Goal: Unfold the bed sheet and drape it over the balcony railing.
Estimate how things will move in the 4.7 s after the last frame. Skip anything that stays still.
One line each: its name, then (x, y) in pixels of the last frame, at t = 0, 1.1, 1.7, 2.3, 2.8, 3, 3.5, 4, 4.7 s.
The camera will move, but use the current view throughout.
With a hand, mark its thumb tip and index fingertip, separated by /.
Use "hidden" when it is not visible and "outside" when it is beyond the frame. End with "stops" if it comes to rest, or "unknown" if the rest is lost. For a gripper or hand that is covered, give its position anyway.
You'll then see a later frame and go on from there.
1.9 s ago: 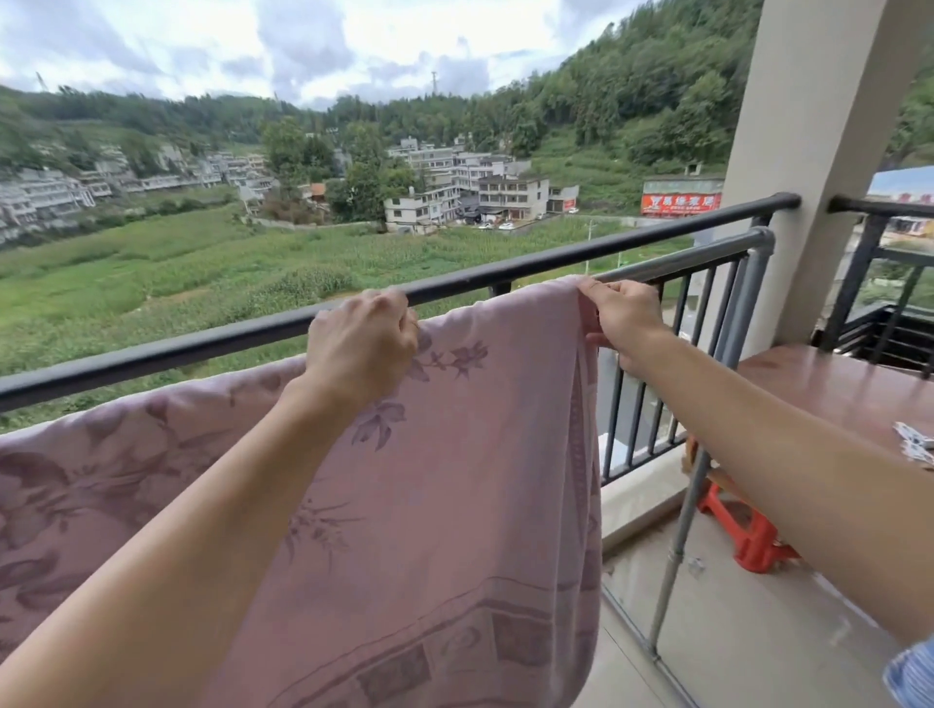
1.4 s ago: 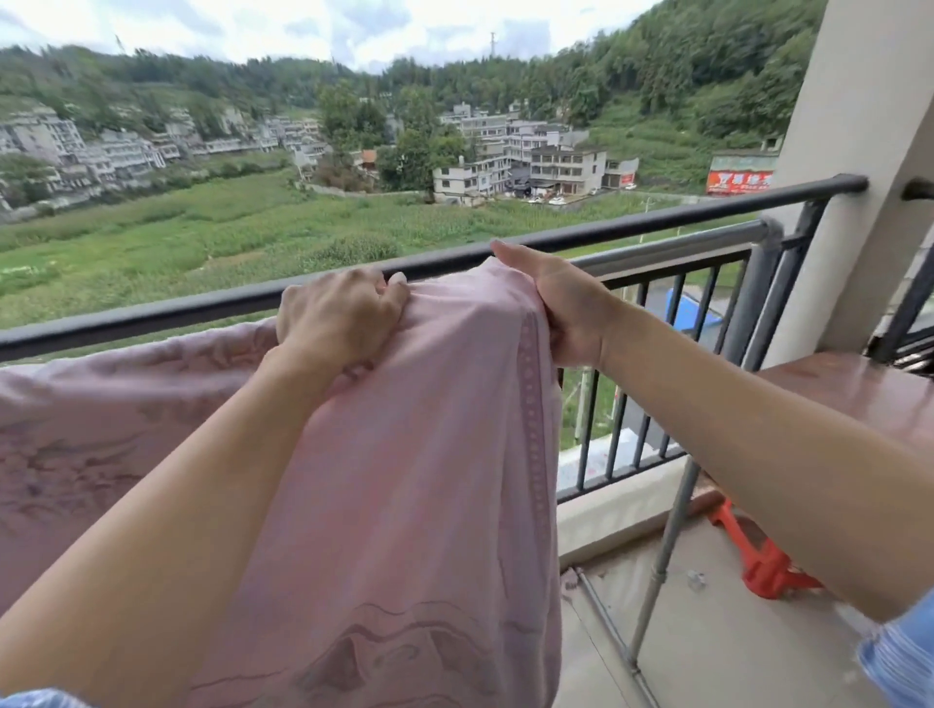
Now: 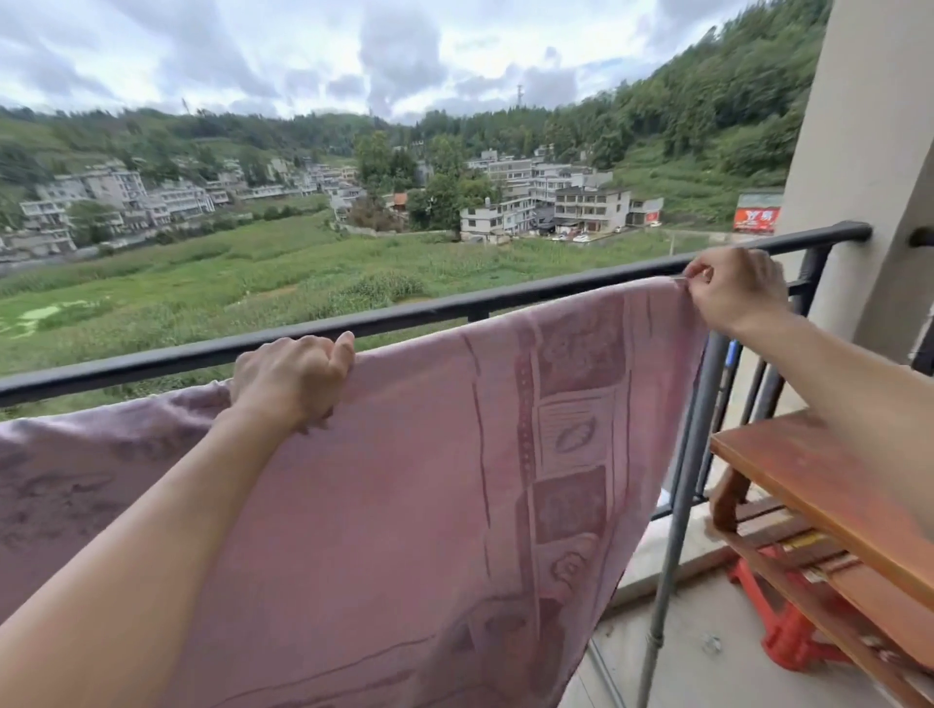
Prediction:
pink patterned bed sheet: (321, 526) (520, 514) (560, 525) (535, 575) (533, 566) (483, 587) (148, 589) stops
left hand: (352, 330)/(332, 366) (556, 308)/(511, 339) (569, 304)/(523, 325) (636, 324)/(588, 340) (592, 319)/(548, 323) (547, 327)/(504, 331) (105, 633)/(98, 581) unknown
right hand: (697, 279)/(685, 277) (725, 281)/(726, 300) (777, 300)/(791, 322) (769, 263)/(775, 266) (734, 267)/(714, 252) (666, 325)/(654, 295) (395, 439)/(371, 385) outside unknown

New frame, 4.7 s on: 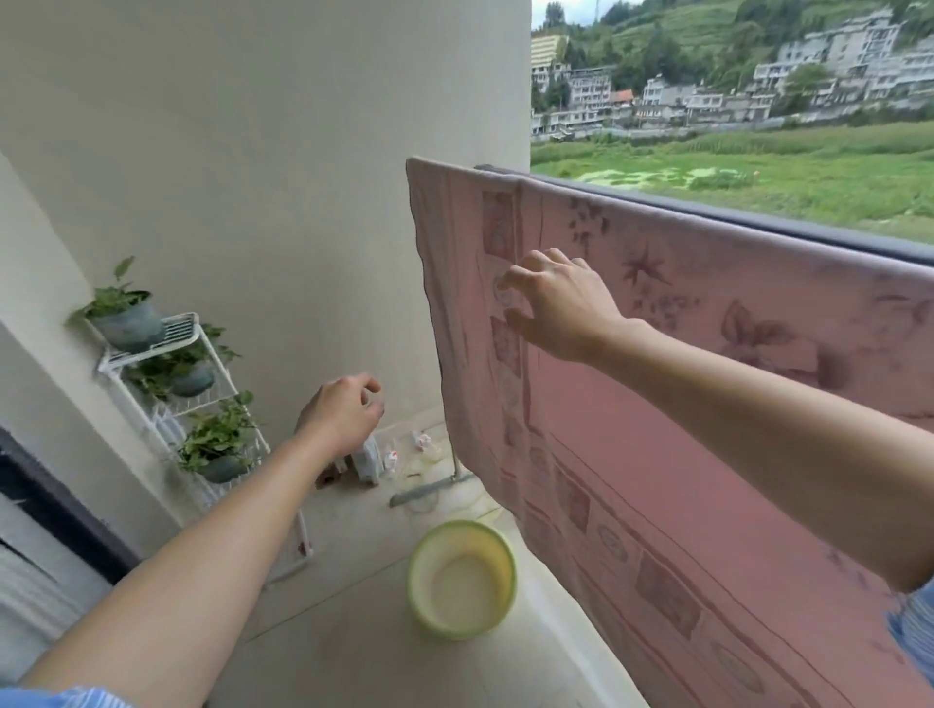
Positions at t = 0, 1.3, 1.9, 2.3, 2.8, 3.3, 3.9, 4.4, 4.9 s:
pink patterned bed sheet: (730, 453) (487, 262) (424, 252) (418, 264) (418, 257) (432, 248) outside stops
left hand: (376, 395)/(376, 388) (406, 183)/(405, 186) (421, 165)/(412, 170) (413, 176)/(409, 182) (415, 166)/(407, 171) (420, 160)/(417, 159) (479, 199)/(482, 195) (600, 392)/(623, 392) (820, 644)/(877, 679)
right hand: (506, 309)/(501, 279) (447, 181)/(463, 167) (440, 165)/(461, 183) (445, 165)/(470, 175) (448, 167)/(471, 166) (457, 162)/(482, 177) (510, 243)/(533, 224) (596, 515)/(639, 541) outside

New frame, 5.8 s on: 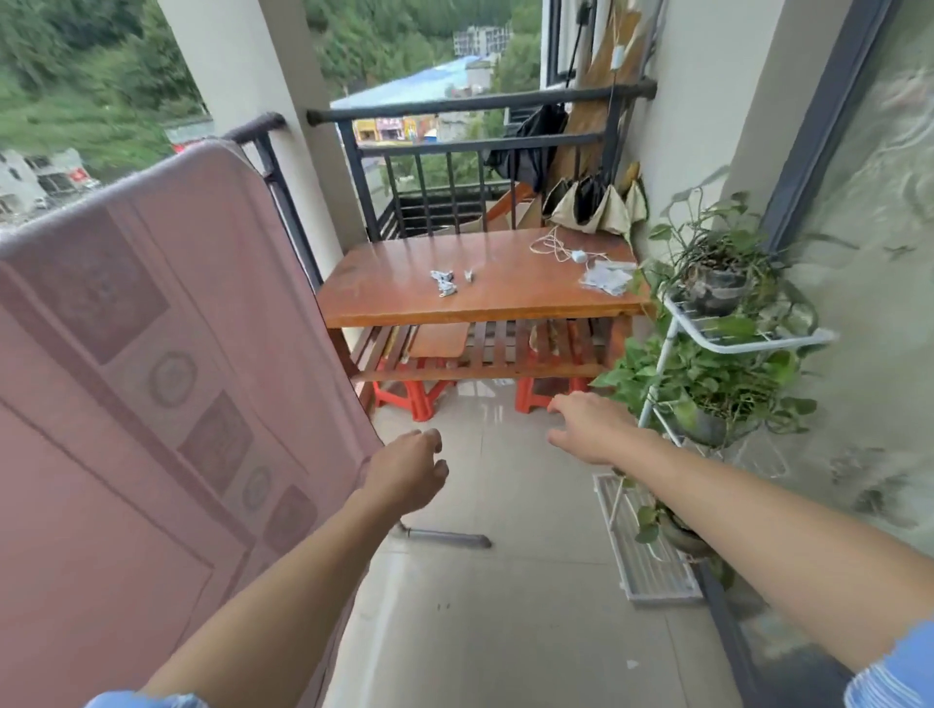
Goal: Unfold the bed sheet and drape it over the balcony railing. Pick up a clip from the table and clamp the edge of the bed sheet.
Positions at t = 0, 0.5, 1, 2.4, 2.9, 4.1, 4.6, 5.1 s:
pink patterned bed sheet: (146, 438) (146, 438) (146, 438) (146, 438) (146, 438) (292, 168) (310, 188) (308, 204)
white plastic clip: (470, 274) (470, 274) (470, 274) (446, 248) (368, 256) (265, 242) (288, 260) (289, 261)
left hand: (440, 453)/(436, 438) (426, 320)/(424, 320) (431, 268)/(430, 271) (412, 275)/(408, 280) (366, 266)/(357, 272) (259, 194)/(261, 200) (250, 191)/(257, 200) (257, 212)/(271, 205)
right hand: (547, 427)/(549, 405) (489, 294)/(491, 289) (479, 250)/(481, 248) (445, 250)/(448, 250) (369, 250)/(369, 256) (278, 226)/(269, 236) (310, 245)/(296, 244) (306, 249)/(296, 240)

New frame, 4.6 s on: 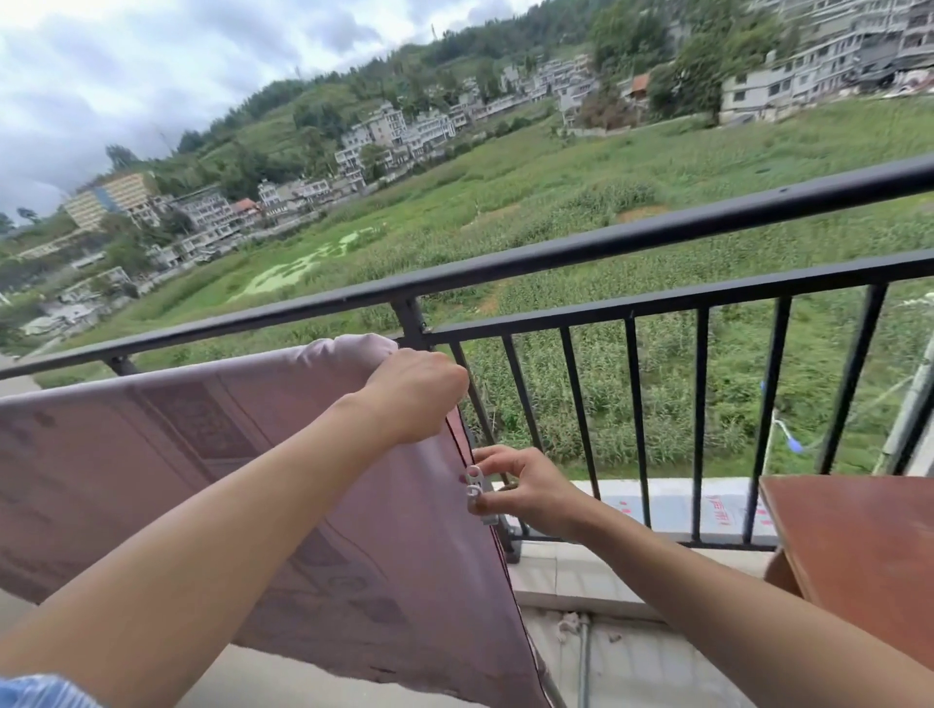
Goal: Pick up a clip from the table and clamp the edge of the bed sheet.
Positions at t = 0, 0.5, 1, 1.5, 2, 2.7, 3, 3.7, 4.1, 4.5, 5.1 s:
pink patterned bed sheet: (263, 511) (280, 516) (297, 522) (280, 527) (617, 641) (617, 641) (617, 641) (617, 641) (441, 491) (483, 521) (534, 541)
white plastic clip: (473, 483) (487, 482) (500, 451) (470, 477) hidden hidden hidden (476, 464) stops
white plastic clip: hidden hidden hidden hidden hidden outside outside (723, 698) outside (658, 689) outside
left hand: (424, 395)/(438, 407) (440, 416)/(443, 427) (450, 421)/(462, 438) (455, 416)/(460, 433) (594, 461)/(592, 465) outside outside (518, 588)/(525, 590) (523, 557)/(528, 556) (517, 577)/(515, 575) (534, 583)/(531, 584)
right hand: (466, 509)/(460, 487) (476, 502)/(476, 481) (508, 462)/(515, 441) (486, 475)/(488, 463) (646, 566)/(656, 538) outside outside outside/(723, 674) outside/(721, 687) (653, 705)/(653, 685) outside

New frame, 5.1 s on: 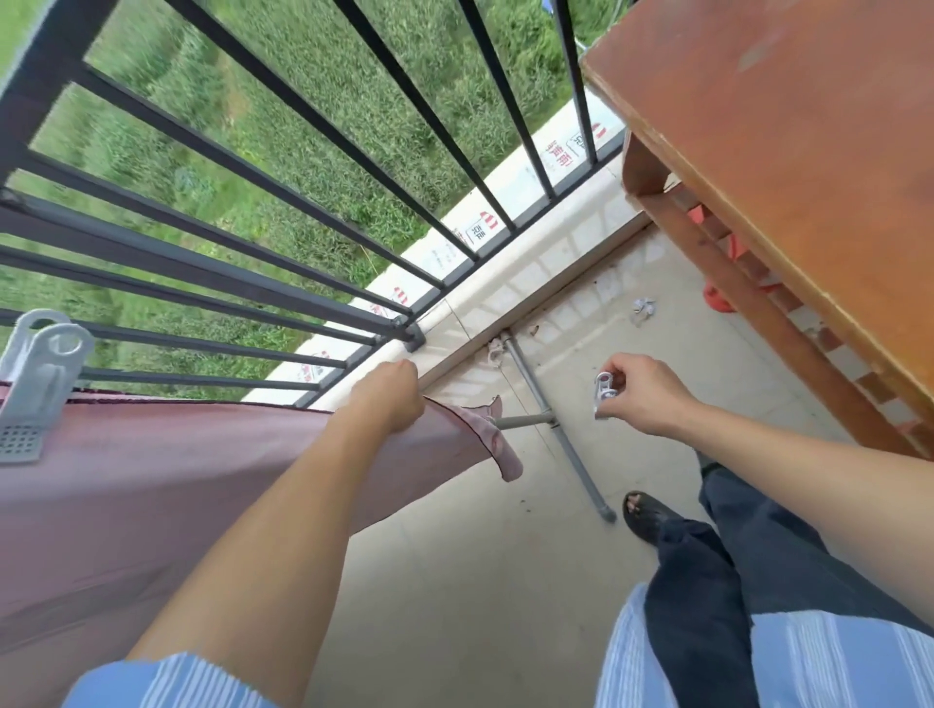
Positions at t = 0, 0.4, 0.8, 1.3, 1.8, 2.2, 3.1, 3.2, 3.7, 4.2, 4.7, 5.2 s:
pink patterned bed sheet: (131, 511) (153, 507) (202, 471) (225, 449) (151, 392) stops
white plastic clip: (604, 390) (527, 385) (475, 394) (454, 406) (454, 398) (454, 398) (454, 398) (454, 398) (454, 398) (454, 398) (454, 398) hidden
white plastic clip: outside outside outside outside outside outside outside outside outside (697, 336) (259, 691) outside
left hand: (407, 389)/(401, 395) (409, 406)/(404, 400) (414, 398)/(423, 398) (424, 388)/(439, 393) (419, 362)/(428, 345) (580, 358)/(588, 343) outside outside outside (572, 525)/(575, 513) outside outside
right hand: (600, 413)/(601, 393) (527, 393)/(535, 391) (482, 392)/(498, 396) (464, 404)/(454, 396) (520, 406)/(514, 369) (752, 356)/(745, 328) outside outside outside (684, 359)/(677, 325) outside/(231, 707) outside

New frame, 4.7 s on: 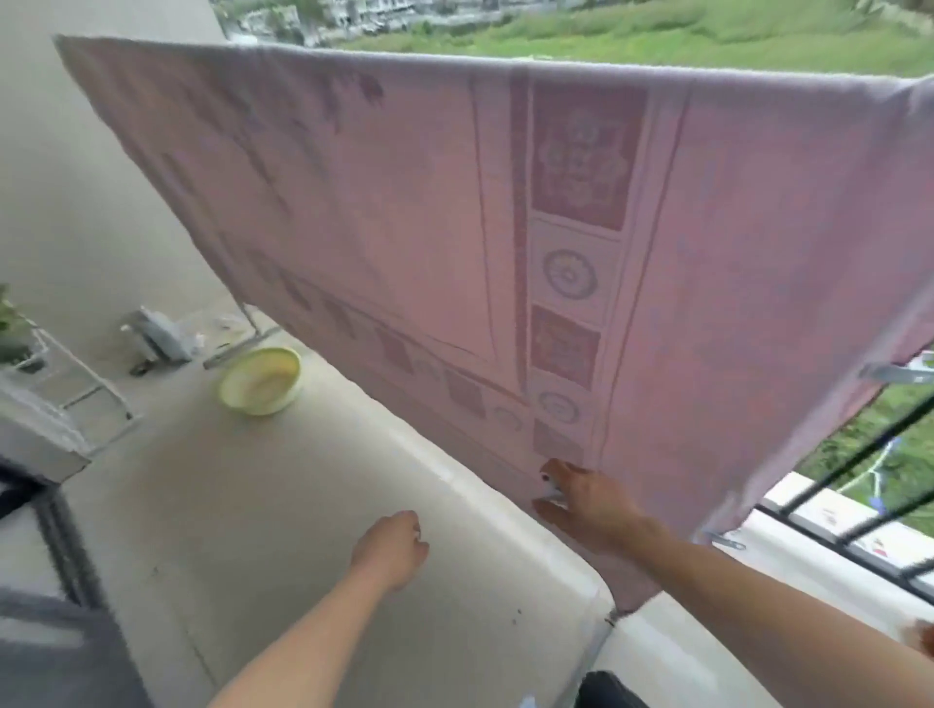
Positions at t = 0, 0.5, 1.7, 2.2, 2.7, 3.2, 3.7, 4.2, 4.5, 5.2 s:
pink patterned bed sheet: (423, 241) (423, 241) (423, 241) (423, 241) (423, 241) (82, 86) (57, 79) (57, 89) (50, 87) (93, 109)
white plastic clip: (552, 486) (324, 343) (74, 226) (33, 182) (31, 83) (56, 23) (48, 23) (52, 20) (39, 22) (62, 76)
white plastic clip: hidden (234, 433) (11, 272) outside (18, 141) (44, 60) (40, 47) (84, 103) hidden hidden
left hand: (420, 546)/(419, 544) (229, 428)/(231, 435) outside/(0, 268) outside (12, 137)/(18, 140) (42, 31)/(56, 46) (47, 30)/(44, 32) (88, 91)/(91, 95) (95, 97)/(90, 100) (106, 116)/(101, 122)
right hand: (530, 500)/(541, 472) (310, 353)/(329, 347) (76, 237)/(82, 231) (31, 189)/(40, 186) (30, 86)/(35, 80) (48, 26)/(54, 20) (47, 35)/(54, 31) (59, 36)/(58, 33) (40, 35)/(41, 20) (63, 85)/(74, 79)

